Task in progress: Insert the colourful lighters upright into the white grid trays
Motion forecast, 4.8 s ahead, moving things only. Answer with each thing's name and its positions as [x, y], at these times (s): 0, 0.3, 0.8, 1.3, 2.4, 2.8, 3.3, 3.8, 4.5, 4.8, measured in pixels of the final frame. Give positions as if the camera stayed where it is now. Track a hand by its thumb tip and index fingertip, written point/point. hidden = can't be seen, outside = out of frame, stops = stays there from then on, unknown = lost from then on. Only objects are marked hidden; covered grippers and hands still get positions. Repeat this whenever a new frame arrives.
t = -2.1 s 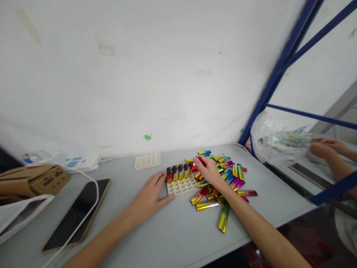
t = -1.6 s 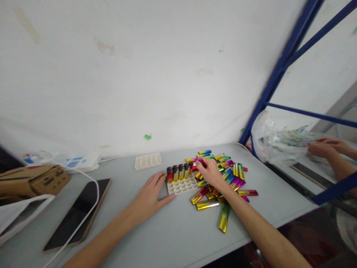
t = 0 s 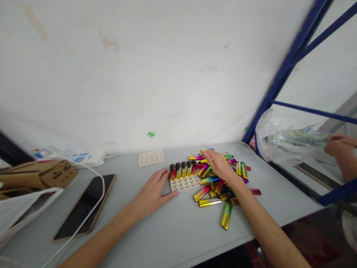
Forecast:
magenta and gold lighter: [196, 158] [196, 158] [196, 157] [208, 152] [195, 170] [186, 177] [176, 176] [174, 179] [173, 177] [173, 177]
green and gold lighter: [226, 215] [226, 215] [226, 215] [226, 215] [226, 215] [226, 215] [226, 215] [226, 215] [223, 215] [217, 193]
right hand: [204, 155]/[199, 157] [200, 163]/[195, 157] [198, 160]/[198, 158] [205, 147]/[208, 153] [192, 159]/[195, 176] [184, 170]/[183, 178] [177, 177]/[177, 174] [172, 181]/[174, 179] [232, 222]/[220, 212] [220, 197]/[215, 191]

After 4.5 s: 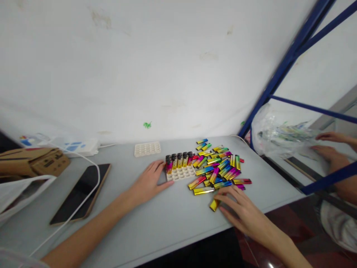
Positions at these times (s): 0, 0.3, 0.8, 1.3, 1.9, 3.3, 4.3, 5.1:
green and gold lighter: [216, 203] [211, 182] [199, 152] [200, 156] [186, 172] [174, 166] stops
blue and gold lighter: hidden hidden hidden hidden hidden [202, 168] [197, 148] [190, 161]
right hand: [223, 208]/[213, 200] [214, 187]/[210, 181] [197, 139]/[194, 151] [198, 146]/[201, 162] [182, 163]/[181, 173] [206, 169]/[201, 165] [199, 136]/[198, 144] [187, 149]/[191, 168]

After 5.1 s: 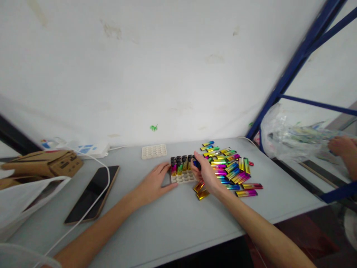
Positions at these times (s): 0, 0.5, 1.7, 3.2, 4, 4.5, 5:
blue and gold lighter: [196, 164] [192, 167] [186, 165] stops
magenta and gold lighter: hidden hidden hidden [206, 160] [211, 148] [208, 153] [206, 159]
right hand: [194, 151]/[198, 171] [192, 153]/[191, 174] [182, 168]/[192, 168] [200, 164]/[201, 155] [207, 147]/[209, 150] [209, 144]/[204, 157] [205, 148]/[206, 164]

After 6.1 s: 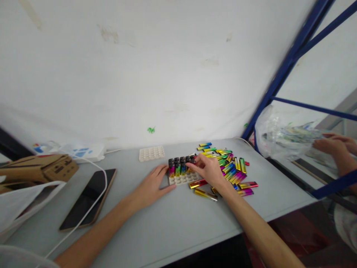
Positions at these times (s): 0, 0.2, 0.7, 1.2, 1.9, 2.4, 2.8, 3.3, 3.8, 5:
red and gold lighter: [199, 184] [199, 184] [199, 184] [204, 171] [202, 166] [201, 162] [200, 159] [194, 166] stops
silver and gold lighter: [205, 194] [205, 194] [205, 194] [205, 194] [205, 194] [205, 194] [205, 194] [205, 194] [206, 194] [204, 168]
right hand: [186, 165]/[195, 167] [185, 169]/[193, 170] [200, 171]/[201, 173] [204, 169]/[202, 167] unknown

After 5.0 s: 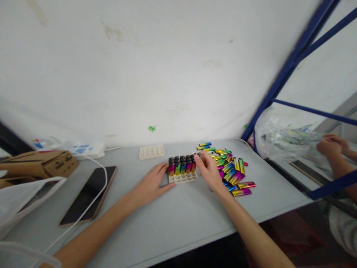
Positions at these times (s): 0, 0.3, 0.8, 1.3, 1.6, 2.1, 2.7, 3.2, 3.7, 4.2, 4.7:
silver and gold lighter: [203, 168] [203, 162] [200, 165] [178, 173] [173, 175] [172, 173] stops
magenta and gold lighter: hidden hidden hidden [219, 179] [219, 179] [219, 177] [220, 175] [212, 169] [199, 161] [197, 163] [188, 173]

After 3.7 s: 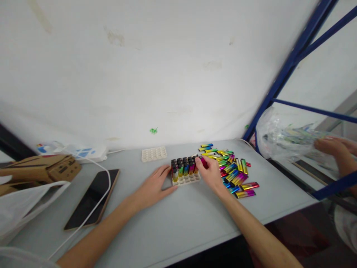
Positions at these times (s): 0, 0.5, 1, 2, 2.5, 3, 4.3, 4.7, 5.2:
magenta and gold lighter: [203, 162] [201, 165] [191, 175] [182, 174] stops
blue and gold lighter: [206, 145] [206, 145] [206, 145] [206, 145] [206, 145] [206, 145] [207, 150] [207, 152] [205, 159]
right hand: [195, 158]/[201, 169] [194, 162]/[198, 169] [187, 170]/[191, 175] [181, 178]/[185, 177] [190, 171]/[196, 176] [207, 146]/[205, 144] [209, 142]/[204, 149] [205, 147]/[206, 157] [197, 157]/[202, 166]

